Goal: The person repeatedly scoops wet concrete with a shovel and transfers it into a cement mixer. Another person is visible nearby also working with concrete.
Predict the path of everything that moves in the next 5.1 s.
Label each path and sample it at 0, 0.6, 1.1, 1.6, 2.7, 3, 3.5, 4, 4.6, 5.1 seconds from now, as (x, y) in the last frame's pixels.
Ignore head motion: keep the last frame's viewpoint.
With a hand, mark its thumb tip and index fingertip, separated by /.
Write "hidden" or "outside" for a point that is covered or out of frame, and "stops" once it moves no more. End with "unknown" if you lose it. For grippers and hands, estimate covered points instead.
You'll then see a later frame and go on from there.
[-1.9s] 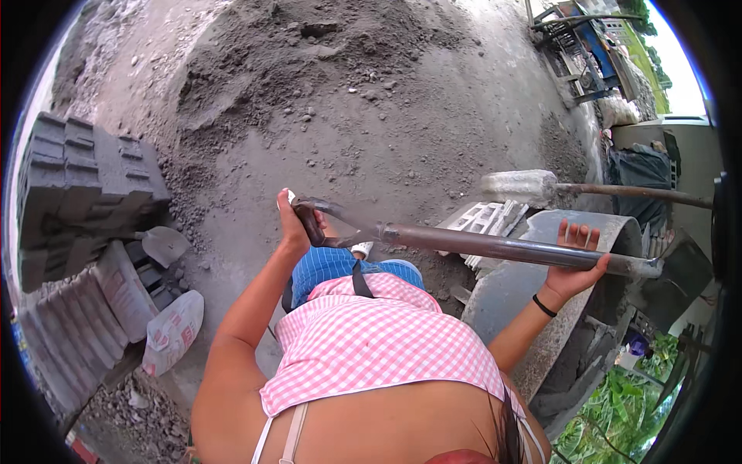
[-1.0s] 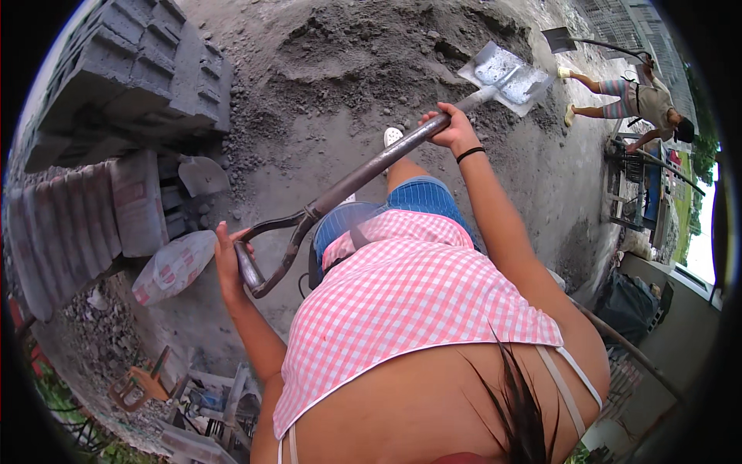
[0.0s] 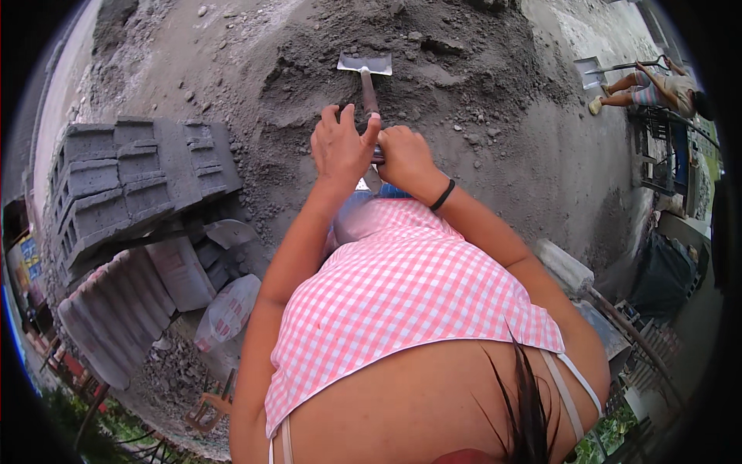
metal shovel with D-handle: (370, 99) (353, 80) (330, 19) (378, 37) (462, 115) (516, 117) (544, 83) (533, 50) (503, 25) outside
left hand: (374, 115)/(350, 103) (374, 103)/(364, 106) (343, 41)/(338, 42) (461, 67)/(452, 62) (420, 105)/(450, 122) (478, 97)/(500, 124) (507, 54)/(508, 79) (555, 65)/(542, 70) (498, 46)/(493, 56) outside/(504, 10)
right hand: (384, 161)/(380, 142) (362, 134)/(360, 121) (338, 91)/(337, 84) (436, 92)/(438, 80) (517, 187)/(508, 174) (556, 194)/(551, 181) (547, 122)/(541, 112) (535, 87)/(538, 86) (485, 70)/(487, 75) (500, 22)/(499, 21)

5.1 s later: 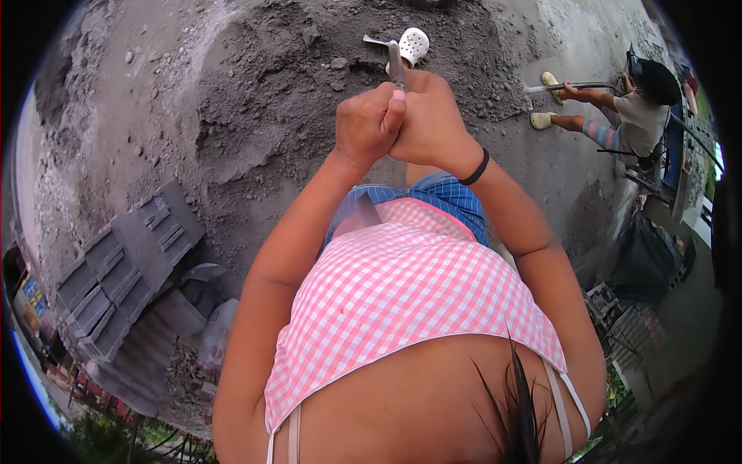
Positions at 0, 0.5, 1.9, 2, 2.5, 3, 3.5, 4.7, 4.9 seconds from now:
metal shovel with D-handle: (397, 70) (380, 147) (368, 124) (373, 122) (411, 194) (520, 355) (504, 383) (383, 216) (339, 212)
left hand: (399, 91)/(394, 104) (319, 183)/(338, 189) (316, 232)/(330, 227) (313, 233)/(327, 229) (277, 282)/(297, 285) (456, 295)/(462, 313) (512, 339)/(507, 339) (271, 331)/(289, 337) (279, 355)/(296, 358)
right hand: (386, 128)/(388, 123) (365, 222)/(365, 205) (366, 88)/(367, 92) (371, 92)/(372, 94) (420, 166)/(423, 173) (569, 363)/(561, 368) (511, 416)/(505, 416) (397, 166)/(399, 182) (328, 185)/(335, 193)

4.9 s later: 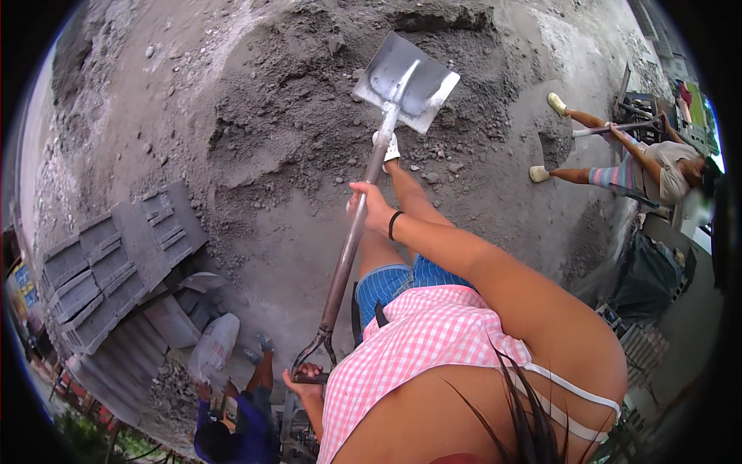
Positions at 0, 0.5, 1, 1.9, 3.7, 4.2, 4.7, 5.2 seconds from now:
metal shovel with D-handle: (361, 215) (327, 159) (336, 135) (521, 360) (431, 274) (297, 267) (287, 120) (333, 161)
left hand: (283, 369)/(301, 373) (293, 320)/(314, 316) (259, 272)/(289, 264) (419, 297)/(428, 321) (268, 300)/(282, 313) (312, 426)/(326, 423) (216, 239)/(242, 226) (250, 302)/(273, 291)
right hand: (352, 185)/(358, 194) (315, 137)/(320, 140) (333, 107)/(336, 109) (567, 350)/(562, 357) (540, 254)/(520, 248) (280, 256)/(287, 259) (299, 90)/(302, 92) (340, 128)/(344, 132)

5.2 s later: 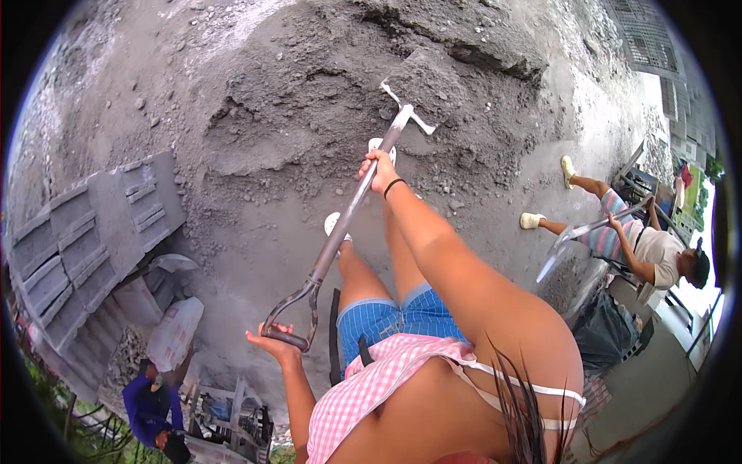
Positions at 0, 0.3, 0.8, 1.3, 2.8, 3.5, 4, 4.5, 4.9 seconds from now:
metal shovel with D-handle: (358, 197) (403, 306) (476, 446) (436, 461) (287, 317) (346, 149) (366, 259) (452, 408) outside
left hand: (244, 333)/(270, 325) (233, 362)/(262, 363) (424, 442)/(430, 439) (446, 460)/(442, 452) outside (216, 248)/(248, 248) (219, 330)/(249, 332) (331, 392)/(357, 395) outside/(423, 463)
right hand: (369, 154)/(371, 160) (448, 248)/(450, 258) (521, 441)/(515, 442) outside (277, 300)/(281, 304) (359, 120)/(360, 124) (402, 204)/(403, 211) (530, 396)/(527, 397) outside

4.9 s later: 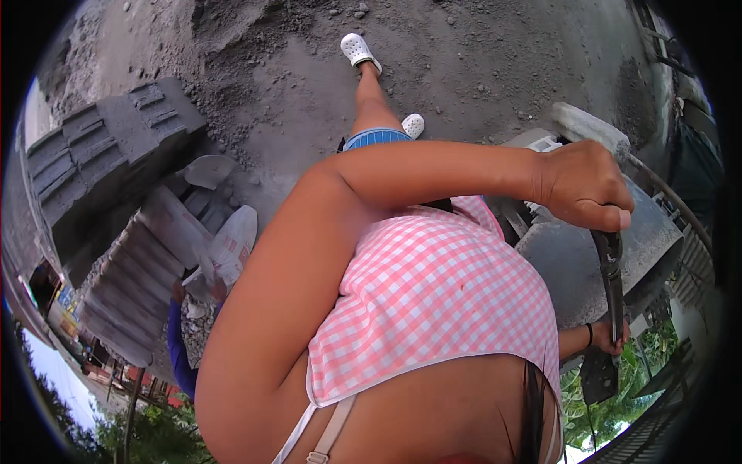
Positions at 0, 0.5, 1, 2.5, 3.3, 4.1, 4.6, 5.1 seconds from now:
metal shovel with D-handle: (614, 302) (602, 310) (515, 1) (307, 9) (626, 143) (602, 318) (627, 265) outside
left hand: (617, 219)/(601, 205) (600, 172)/(584, 185) (263, 46)/(286, 52) (240, 159)/(263, 147) outside/(414, 10) (665, 321)/(642, 289) (528, 83)/(519, 110) (260, 110)/(274, 116)
right hand: (622, 350)/(617, 348) (604, 379)/(600, 373) unknown

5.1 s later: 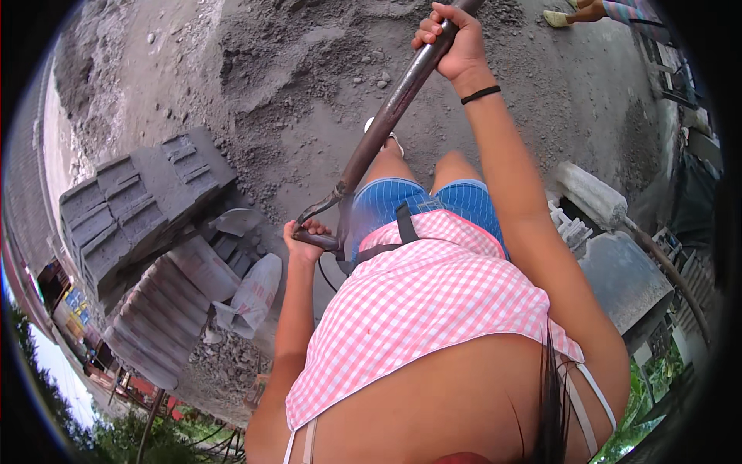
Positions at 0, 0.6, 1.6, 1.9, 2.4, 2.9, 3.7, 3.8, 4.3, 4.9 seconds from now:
metal shovel with D-handle: (403, 95) (312, 192) (308, 70) (357, 73) (580, 313) (566, 376) (593, 357) (579, 344) (455, 112) (401, 84)
left hand: (292, 224)/(304, 230) (333, 363)/(347, 355) (220, 210)/(237, 208) (174, 187)/(193, 196) (472, 146)/(473, 185) (576, 374)/(571, 345) (493, 178)/(492, 210) (407, 156)/(419, 191) (195, 147)/(221, 158) (150, 180)/(180, 173)
right hand: (436, 13)/(439, 25) (289, 170)/(295, 172) (307, 41)/(312, 46) (389, 35)/(390, 46) (620, 347)/(612, 346) (555, 394)/(553, 389) (596, 431)/(600, 424) (598, 418)/(603, 410) (672, 176)/(678, 146) (524, 49)/(509, 58)

